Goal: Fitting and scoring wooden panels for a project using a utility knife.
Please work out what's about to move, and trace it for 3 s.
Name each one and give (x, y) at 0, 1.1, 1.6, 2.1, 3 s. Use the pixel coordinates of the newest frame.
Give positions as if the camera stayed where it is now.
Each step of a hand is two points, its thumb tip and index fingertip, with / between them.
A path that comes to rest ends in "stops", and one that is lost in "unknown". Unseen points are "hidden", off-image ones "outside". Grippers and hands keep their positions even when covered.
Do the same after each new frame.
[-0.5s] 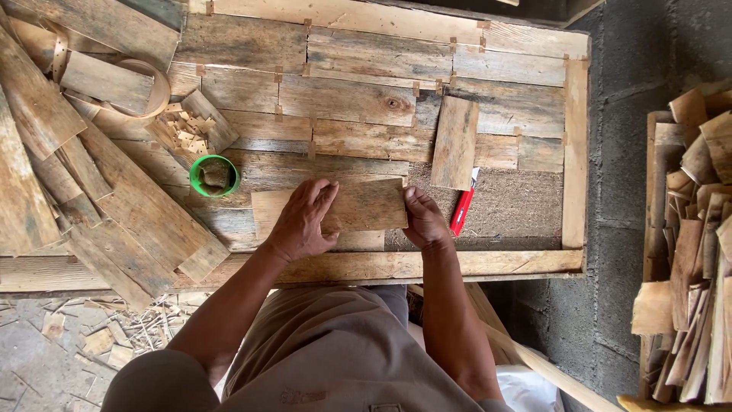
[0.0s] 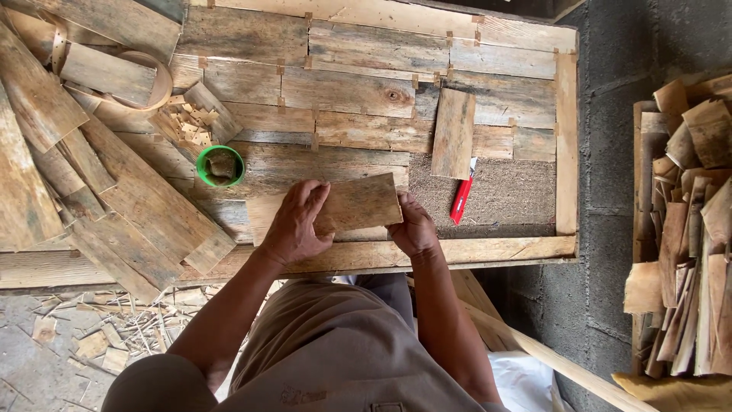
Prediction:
thin rectangular wooden panel: (327, 208) (345, 248) (318, 259) (324, 264) (325, 264)
left hand: (331, 235)/(327, 178) (350, 274)/(343, 223) (328, 276)/(318, 231) (331, 275)/(326, 231) (346, 274)/(329, 235)
right hand: (408, 192)/(396, 192) (387, 233)/(379, 229) (402, 230)/(398, 237) (401, 250)/(400, 252) (401, 242)/(403, 250)

